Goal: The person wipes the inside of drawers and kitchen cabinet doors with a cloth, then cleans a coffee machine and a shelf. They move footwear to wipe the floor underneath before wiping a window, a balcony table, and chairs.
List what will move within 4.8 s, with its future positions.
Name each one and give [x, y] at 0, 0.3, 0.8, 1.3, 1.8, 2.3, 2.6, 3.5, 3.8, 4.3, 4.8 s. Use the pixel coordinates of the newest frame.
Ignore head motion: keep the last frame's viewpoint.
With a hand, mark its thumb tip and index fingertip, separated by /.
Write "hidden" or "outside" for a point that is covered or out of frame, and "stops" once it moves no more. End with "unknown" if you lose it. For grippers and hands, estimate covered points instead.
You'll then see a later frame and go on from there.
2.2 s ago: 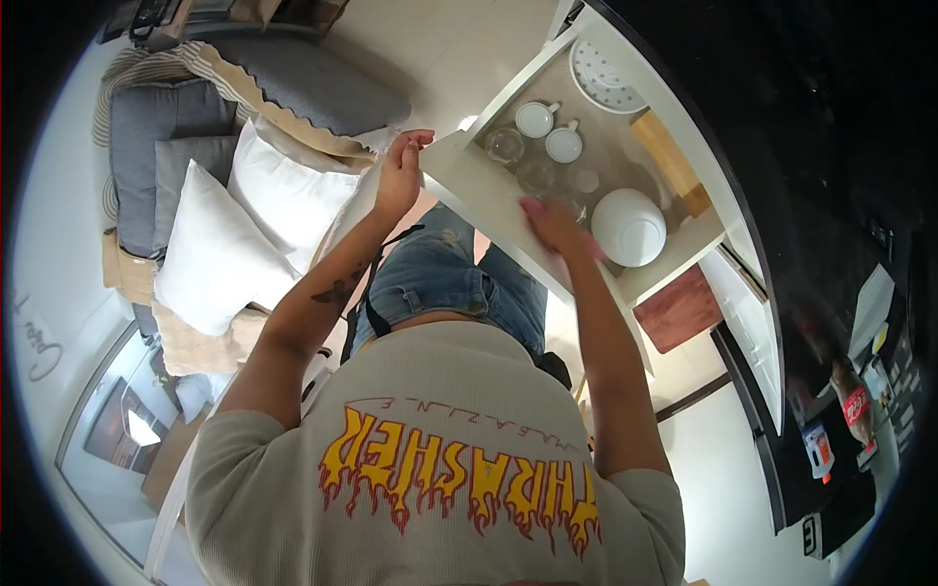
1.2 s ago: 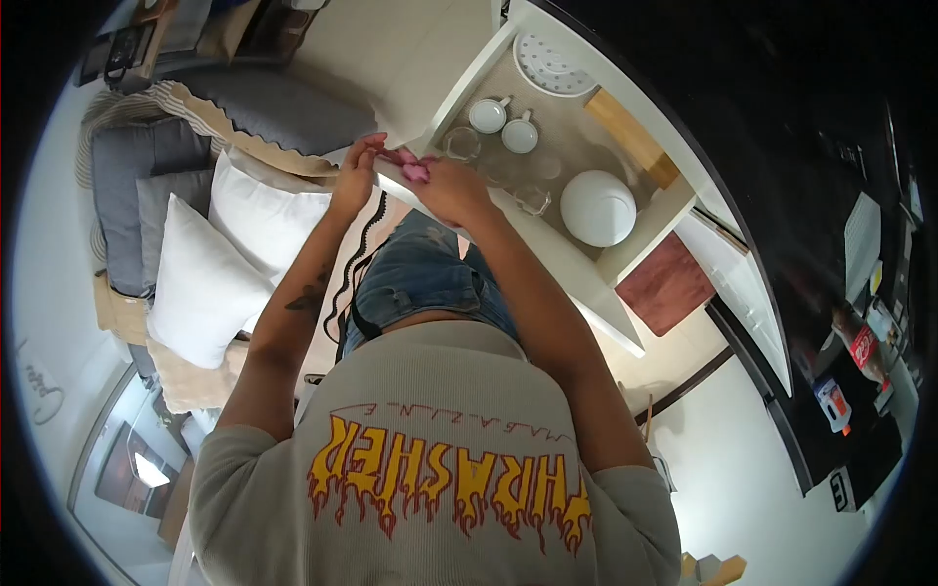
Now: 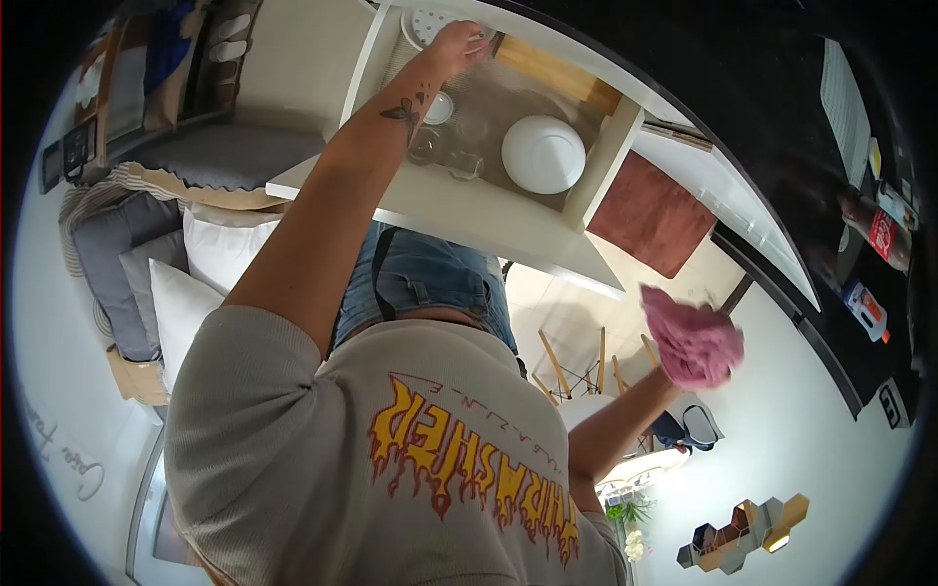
pink cleaning cloth: [693, 337] [523, 229] [701, 330] [647, 249] [589, 119] [583, 96] [582, 158] [612, 209] [607, 252] [607, 260] [671, 170]
shallow white utensil drawer: [572, 62] [572, 62] [572, 62] [572, 62] [572, 62] [487, 18] [496, 33] [502, 73] [481, 110] [483, 123] [483, 123]
left hand: [481, 25]/[485, 26] [477, 17]/[480, 12] [491, 31]/[488, 19] [480, 37]/[500, 6] [419, 1]/[420, 0] outside/[411, 4] [398, 31]/[399, 37] [382, 108]/[386, 89] [379, 174]/[371, 153] [379, 124]/[363, 99] [377, 141]/[366, 112]
right hand: [678, 310]/[695, 311] [540, 240]/[539, 235] [721, 333]/[732, 318] [670, 234]/[663, 225] [608, 93]/[585, 85] [611, 84]/[599, 67] [598, 133]/[584, 128] [613, 187]/[616, 178] [604, 239]/[607, 232] [592, 246]/[597, 242] [667, 152]/[680, 148]

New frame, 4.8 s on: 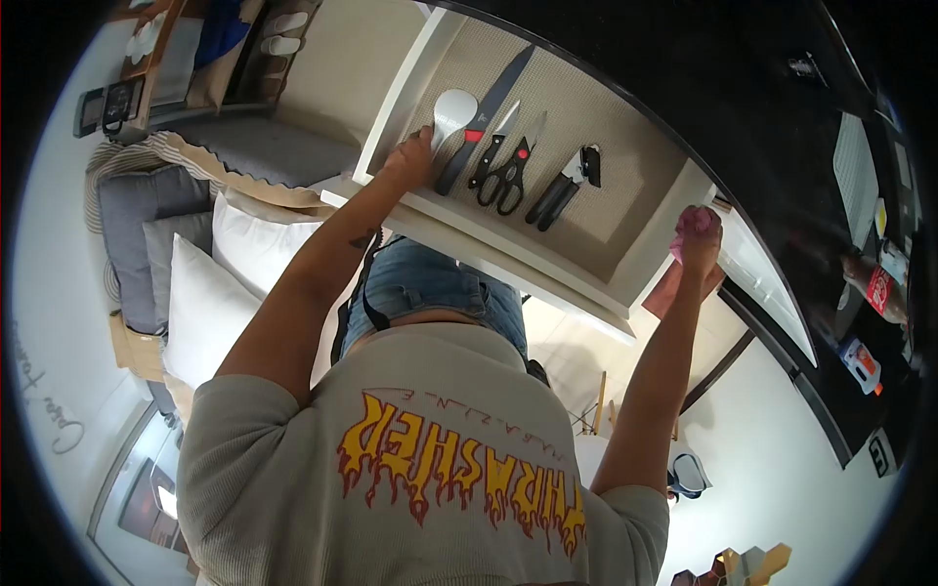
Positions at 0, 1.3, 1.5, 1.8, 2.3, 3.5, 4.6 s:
pink cleaning cloth: [693, 227] [672, 179] [701, 205] [650, 287] [567, 228] [462, 36] [650, 303]
left hand: [431, 164]/[425, 134] [545, 203]/[557, 174] [544, 204]/[555, 175] [546, 205]/[556, 172] [556, 193]/[592, 231] [329, 141]/[345, 126] [382, 169]/[363, 159]
right hand: [692, 210]/[703, 208] [667, 165]/[674, 158] [671, 152]/[680, 148] [615, 275]/[620, 274] [574, 241]/[572, 200] [458, 22]/[454, 16] [628, 280]/[638, 274]

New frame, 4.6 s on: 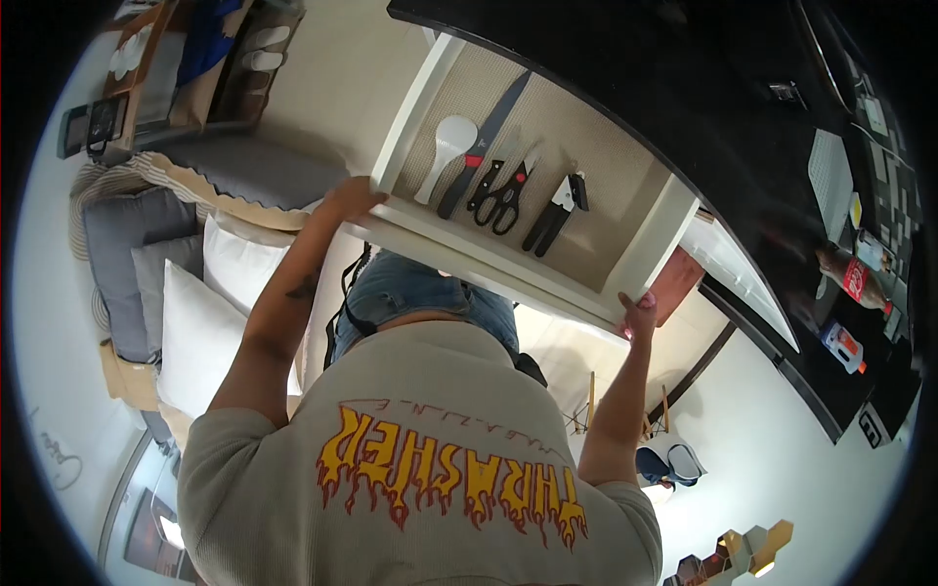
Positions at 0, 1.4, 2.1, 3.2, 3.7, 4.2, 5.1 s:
pink cleaning cloth: [642, 308] [519, 88] [590, 70] [569, 145] [666, 213] [699, 287] [664, 283]
shallow white utensil drawer: [528, 179] [516, 189] [515, 174] [528, 185] [528, 185] [528, 185] [545, 167]
beige textured drawer liner: [554, 151] [554, 151] [585, 151] [524, 159] [534, 153] [577, 164] [577, 164]
left hand: [386, 192]/[365, 182] [370, 210]/[366, 210] [370, 211]/[365, 192] [478, 84]/[471, 74] [466, 68]/[459, 62] [433, 122]/[442, 110] [404, 125]/[384, 124]
right hand: [620, 288]/[630, 282] [513, 71]/[510, 64] [593, 66]/[595, 59] [576, 155]/[577, 124] [665, 217]/[673, 200] [710, 290]/[711, 276] [659, 260]/[660, 263]

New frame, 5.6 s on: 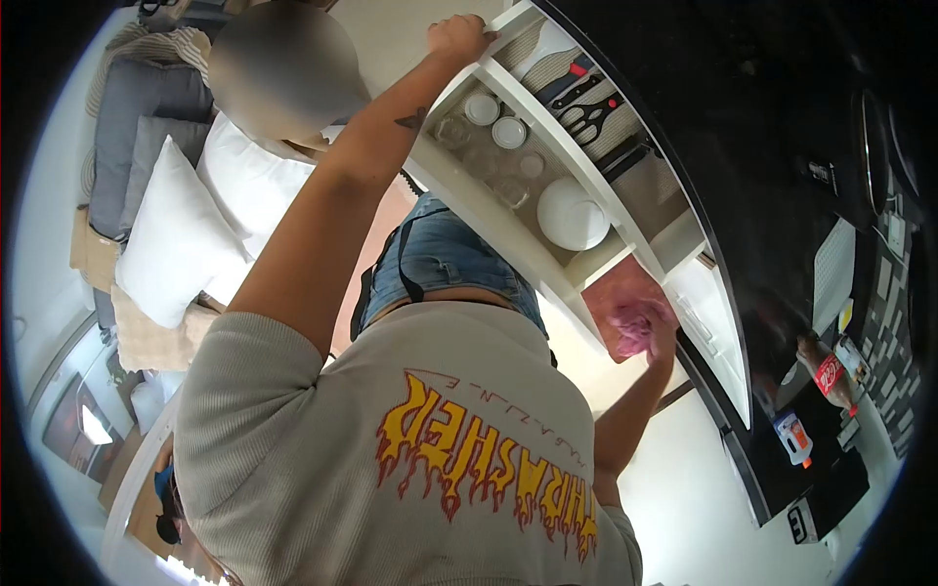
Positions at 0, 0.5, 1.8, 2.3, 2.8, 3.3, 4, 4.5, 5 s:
pink cleaning cloth: [636, 325] [631, 275] [651, 243] [660, 221] [642, 222] [584, 276] [551, 213] [455, 126] [571, 201]
large white dish drawer: [513, 183] [535, 168] [591, 132] [593, 118] [601, 131] stops
shallow white utensil drawer: [601, 139] [598, 124] [601, 89] hidden hidden hidden hidden hidden hidden
white cookware drawer: hidden hidden hidden hidden [545, 123] [550, 137] [523, 160] [517, 162] [512, 165]
left hand: [498, 30]/[477, 25] [394, 38]/[399, 49] [478, 10]/[504, 32] outside/[522, 19] [481, 63]/[499, 70] [545, 111]/[546, 115] [487, 160]/[490, 162] [485, 170]/[488, 166] [497, 123]/[498, 124]
right hand: [643, 303]/[642, 300] [645, 256]/[642, 253] [652, 228]/[667, 224] [664, 208]/[672, 207] [648, 217]/[653, 220] [589, 274]/[595, 273] [550, 214]/[561, 210] [456, 141]/[458, 128] [564, 199]/[570, 199]

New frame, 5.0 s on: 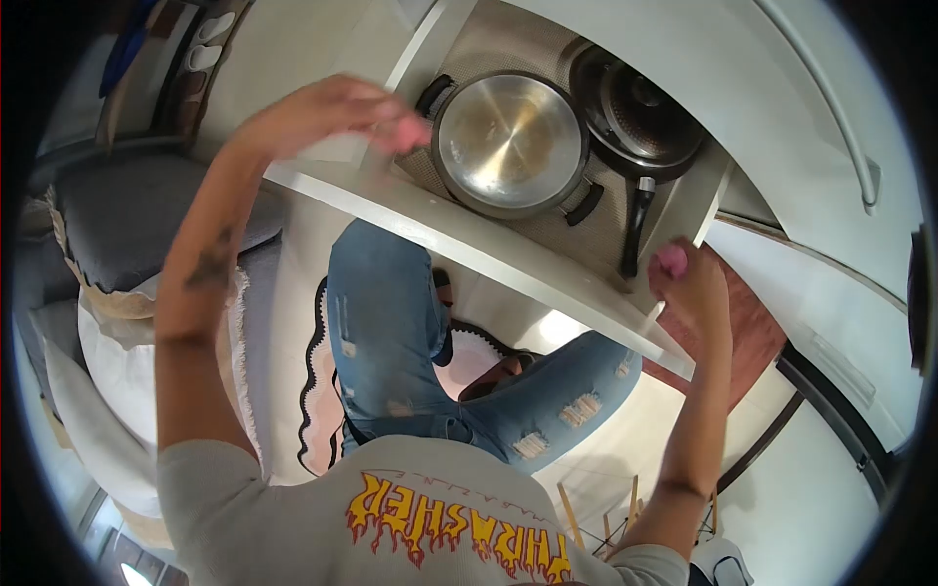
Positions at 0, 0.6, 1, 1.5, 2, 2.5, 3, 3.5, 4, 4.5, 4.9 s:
pink cleaning cloth: [670, 262] [595, 230] [611, 226] [593, 242] [639, 236] [603, 289] [660, 254] [720, 407] [334, 128] [707, 233] [693, 404]
white cookware drawer: [520, 198] [520, 198] [520, 198] [520, 198] [520, 198] [520, 198] [520, 198] [520, 198] [544, 175] [577, 130] [581, 122]
left hand: [396, 117]/[417, 124] [415, 186]/[437, 178] [403, 176]/[403, 179] [427, 143]/[426, 137] [477, 190]/[479, 170] [508, 264]/[502, 230] [489, 266]/[486, 237] [415, 315]/[400, 263] [338, 217]/[281, 164] [476, 182]/[462, 116] [573, 105]/[548, 67]
right hand: [655, 264]/[666, 257] [589, 202]/[582, 206] [612, 191]/[603, 194] [573, 222]/[576, 229] [637, 245]/[639, 236] [604, 298]/[603, 291] [668, 268]/[674, 251] [706, 417]/[725, 383] [356, 150]/[306, 121] [715, 260]/[731, 224] [695, 395]/[710, 385]

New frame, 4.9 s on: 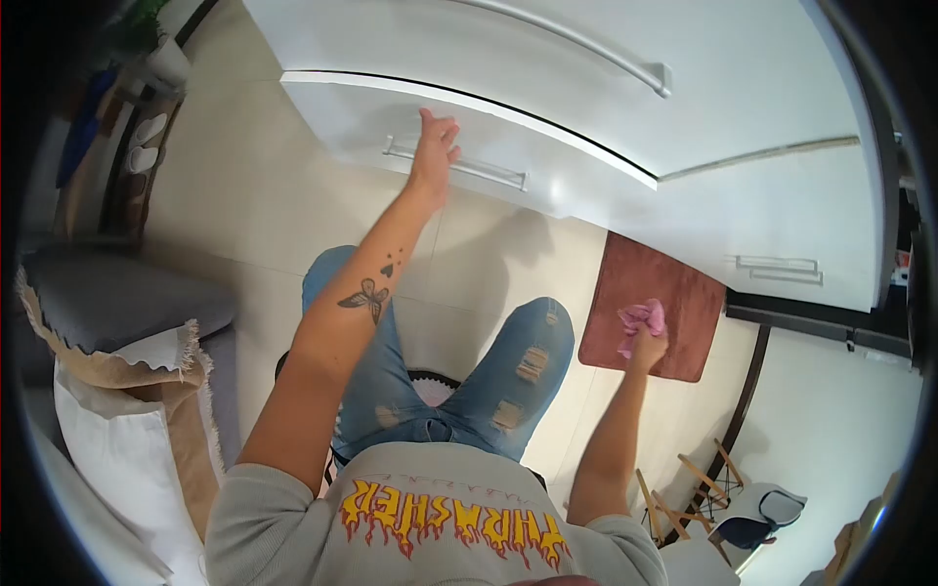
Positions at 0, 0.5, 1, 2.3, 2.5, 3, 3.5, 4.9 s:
pink cleaning cloth: [640, 325] [613, 252] [814, 209] [864, 152] [872, 218] [875, 245] [862, 175] hidden
left hand: [450, 118]/[431, 110] [427, 112]/[429, 104] [443, 218]/[451, 211] [397, 173]/[417, 165] [464, 167]/[476, 164] [815, 216]/[841, 203] [801, 219]/[808, 214] [435, 248]/[429, 219]
right hand: [638, 317]/[646, 304] [616, 253]/[621, 243] [811, 191]/[827, 198] [866, 166]/[871, 147] [873, 223]/[879, 216] [865, 234]/[878, 232] [852, 140]/[869, 131] unknown

